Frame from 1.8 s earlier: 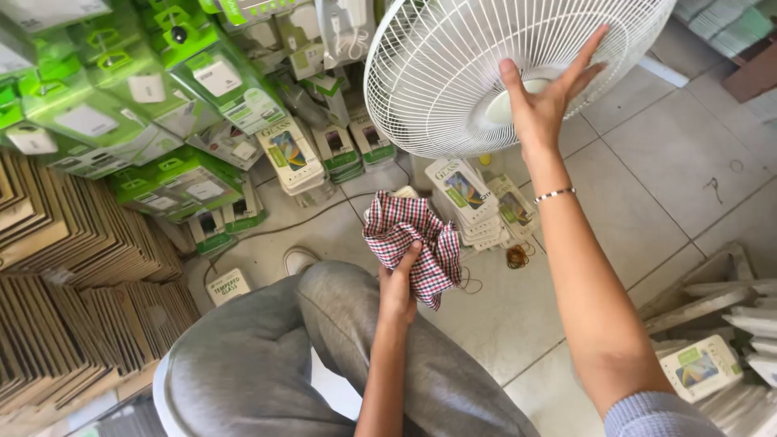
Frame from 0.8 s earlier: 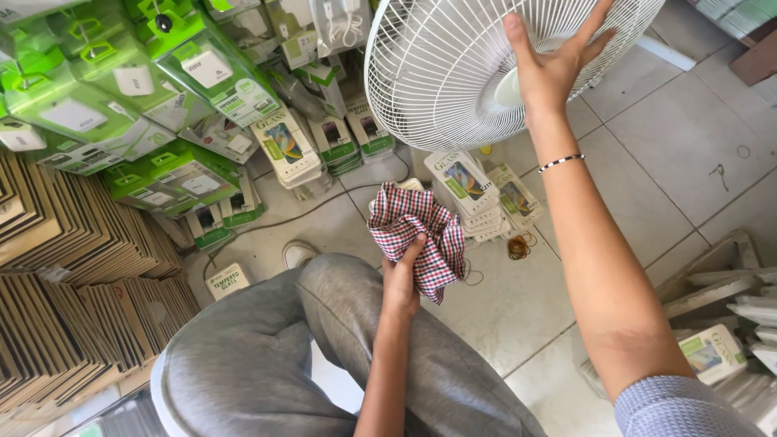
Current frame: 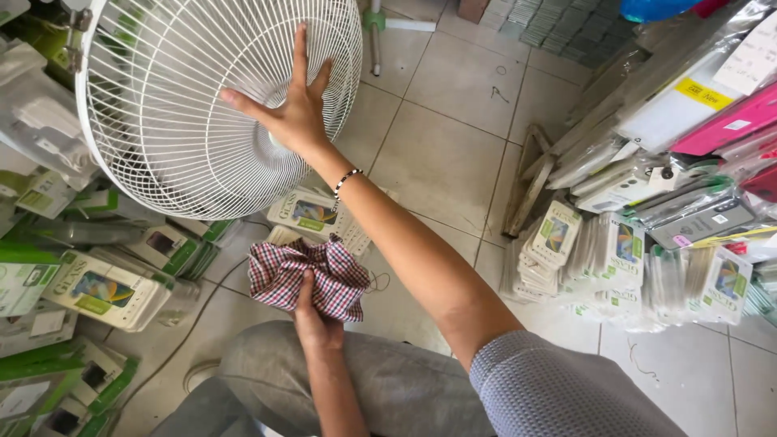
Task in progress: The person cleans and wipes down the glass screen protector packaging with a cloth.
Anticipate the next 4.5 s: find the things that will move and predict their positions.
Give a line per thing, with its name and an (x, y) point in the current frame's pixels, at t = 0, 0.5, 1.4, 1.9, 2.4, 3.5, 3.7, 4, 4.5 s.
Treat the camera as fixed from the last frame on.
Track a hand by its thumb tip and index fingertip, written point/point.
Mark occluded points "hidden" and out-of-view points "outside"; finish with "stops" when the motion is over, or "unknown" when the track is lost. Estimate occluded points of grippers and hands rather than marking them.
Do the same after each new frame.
red checkered cloth: (310, 277) (302, 281) (302, 280) (304, 281) (306, 281) (307, 281) (307, 281) (306, 291) (200, 417)
green and cream screen protector package: (284, 238) (278, 242) (277, 240) (278, 240) (278, 240) (278, 239) (278, 239) (285, 244) (198, 347)
white electric fan: (237, 97) (232, 98) (237, 102) (241, 103) (256, 105) (259, 104) (259, 104) (255, 108) (255, 108)
left hand: (308, 274)/(303, 259) (302, 276)/(301, 263) (302, 278)/(299, 264) (302, 280)/(294, 268) (304, 279)/(295, 269) (304, 280)/(297, 271) (305, 281)/(297, 271) (305, 294)/(293, 281) outside/(213, 383)
right hand: (228, 104)/(302, 26) (213, 110)/(289, 34) (227, 106)/(290, 32) (247, 110)/(307, 42) (343, 72)/(357, 60) (336, 73)/(357, 56) (335, 74)/(362, 59) (309, 193)/(316, 146) outside

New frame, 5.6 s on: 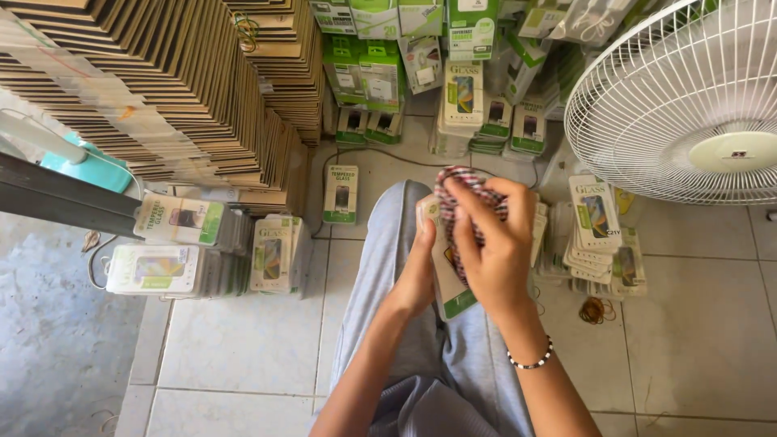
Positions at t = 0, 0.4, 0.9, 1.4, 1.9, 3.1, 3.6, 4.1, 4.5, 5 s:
red checkered cloth: (467, 212) (471, 229) (472, 233) (457, 246) (482, 241) (496, 236) (493, 224) (468, 208) (462, 229) (484, 298)
green and cream screen protector package: (444, 261) (445, 215) (456, 201) (464, 200) (461, 217) (455, 220) (443, 225) (424, 271) (425, 269) (423, 249)
left hand: (425, 223)/(465, 213) (448, 230)/(464, 176) (444, 228)/(471, 174) (461, 234)/(471, 175) (442, 247)/(477, 187) (432, 246)/(468, 192) (434, 245)/(459, 204) (410, 220)/(434, 223) (416, 221)/(435, 220) (409, 212)/(425, 213)
right hand: (462, 209)/(455, 181) (473, 222)/(467, 192) (474, 230)/(460, 202) (441, 265)/(425, 239) (491, 233)/(481, 208) (514, 220)/(508, 192) (500, 213)/(480, 184) (465, 180)/(447, 156) (463, 208)/(436, 186) (481, 288)/(455, 276)

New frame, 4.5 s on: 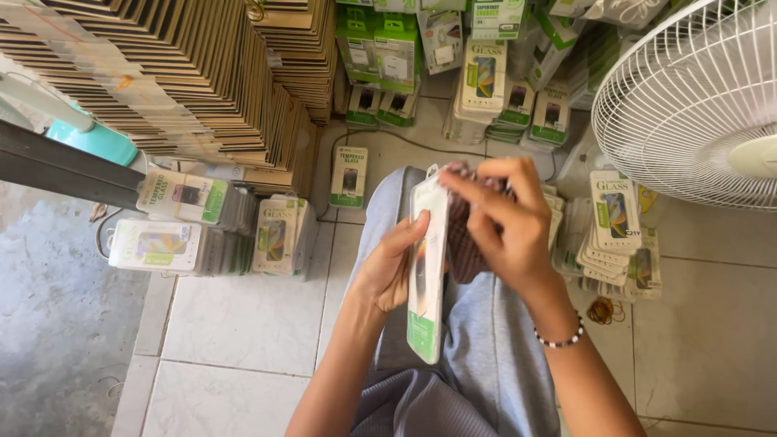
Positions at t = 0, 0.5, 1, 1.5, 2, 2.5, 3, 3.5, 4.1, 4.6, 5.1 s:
red checkered cloth: (470, 231) (488, 305) (524, 235) (431, 239) (430, 201) (426, 194) (450, 227) (434, 257) (437, 224) (464, 300) (474, 261)
green and cream screen protector package: (427, 267) (427, 245) (446, 219) (416, 213) (428, 242) (442, 210) (419, 198) (438, 192) (438, 198) (394, 200) (425, 214)
left hand: (420, 215)/(441, 215) (414, 205)/(431, 206) (400, 173)/(427, 143) (364, 184)/(409, 150) (388, 200)/(439, 186) (405, 188)/(443, 168) (363, 173)/(424, 135) (387, 177)/(425, 144) (393, 198)/(457, 184) (347, 165)/(383, 152) (414, 202)/(432, 175)
right hand: (472, 207)/(443, 183) (486, 294)/(458, 280) (548, 199)/(573, 140) (438, 228)/(433, 181) (431, 200)/(418, 155) (425, 220)/(409, 178) (441, 253)/(435, 214) (424, 282)/(421, 250) (432, 211)/(434, 183) (458, 306)/(454, 283) (458, 272)/(455, 249)

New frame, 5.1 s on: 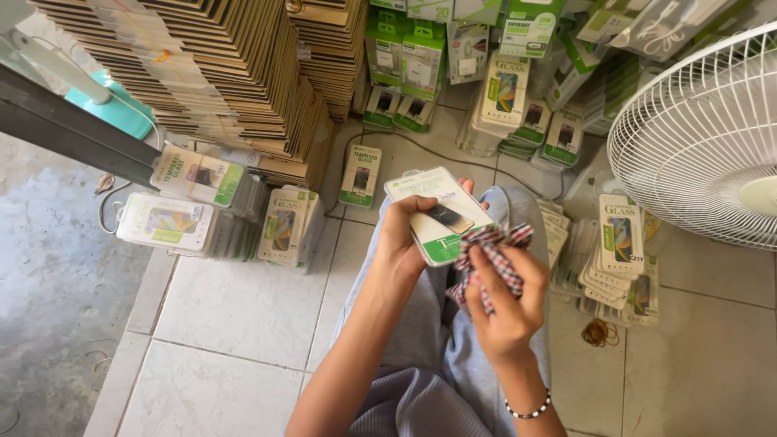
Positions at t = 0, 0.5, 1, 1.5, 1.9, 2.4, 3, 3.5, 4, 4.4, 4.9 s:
red checkered cloth: (489, 265) (518, 256) (489, 292) (507, 229) (495, 232) (503, 237) (466, 262) (511, 260) (502, 264) (524, 251) (518, 242)
green and cream screen protector package: (439, 216) (448, 213) (463, 210) (465, 234) (457, 244) (471, 231) (476, 215) (481, 233) (476, 239) (468, 254) (450, 273)
left hand: (431, 204)/(449, 179) (436, 201)/(456, 173) (458, 205)/(429, 156) (461, 217)/(479, 187) (452, 231)/(478, 202) (466, 278)/(481, 168) (474, 263)/(489, 184) (477, 253)/(512, 188) (470, 254)/(512, 191) (464, 258)/(514, 207) (447, 226)/(460, 206)
right hand: (471, 274)/(472, 251) (512, 252)/(519, 233) (481, 302)/(470, 274) (486, 233)/(483, 213) (488, 230)/(482, 202) (504, 235)/(494, 200) (463, 280)/(445, 251) (494, 268)/(484, 244) (488, 271)/(481, 246) (512, 265)/(504, 234) (517, 222)/(506, 185)

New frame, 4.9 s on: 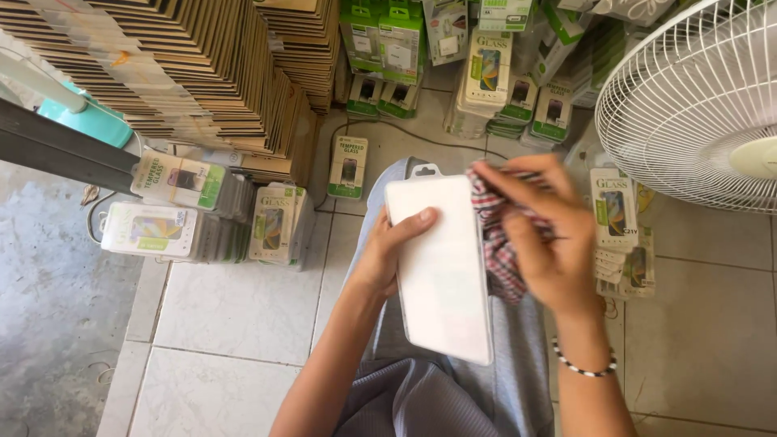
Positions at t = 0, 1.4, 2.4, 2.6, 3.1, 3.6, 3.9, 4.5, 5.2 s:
red checkered cloth: (504, 231) (432, 197) (449, 239) (457, 239) (446, 320) (441, 208) (404, 227) (384, 221) (371, 197)
green and cream screen protector package: (439, 265) (457, 209) (419, 191) (412, 193) (409, 205) (431, 240) (435, 198) (366, 185) (349, 168)
left hand: (432, 217)/(447, 194) (386, 167)/(451, 166) (347, 165)/(422, 150) (342, 161)/(418, 140) (378, 172)/(424, 165) (412, 184)/(462, 187) (383, 186)/(439, 177) (330, 170)/(370, 169) (329, 178)/(321, 161)
right hand: (502, 210)/(488, 171) (407, 223)/(403, 186) (429, 256)/(439, 226) (454, 229)/(478, 198) (447, 290)/(453, 259) (435, 186)/(443, 164) (400, 233)/(390, 197) (388, 192)/(394, 171) (364, 167)/(370, 163)

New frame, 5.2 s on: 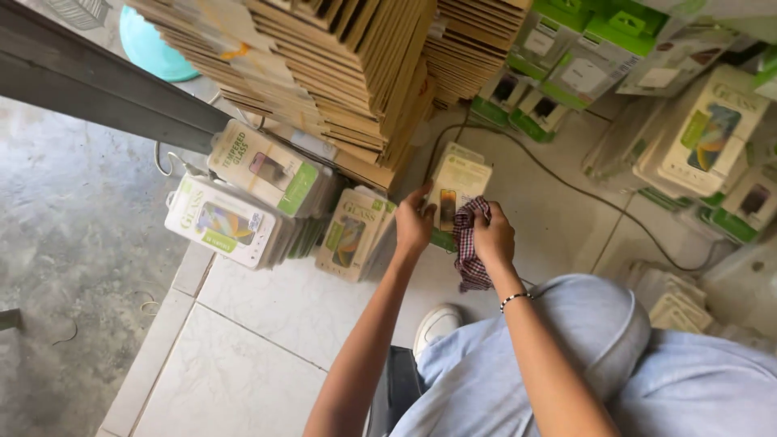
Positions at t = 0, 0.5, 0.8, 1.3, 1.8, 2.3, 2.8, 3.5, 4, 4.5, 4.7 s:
red checkered cloth: (474, 243) (465, 221) (485, 197) outside (639, 404) (663, 430) outside outside outside outside outside
green and cream screen protector package: hidden hidden hidden outside (654, 348) (705, 369) outside outside outside outside outside
left hand: (430, 203)/(428, 179) (434, 194)/(431, 164) (446, 190)/(450, 160) outside (632, 345)/(622, 326) (686, 375)/(654, 329) (675, 412)/(729, 419) outside/(737, 428) outside outside outside
right hand: (478, 206)/(485, 200) (472, 194)/(478, 191) (507, 172)/(513, 163) outside (667, 392)/(667, 388) (694, 419)/(690, 409) outside outside outside outside outside

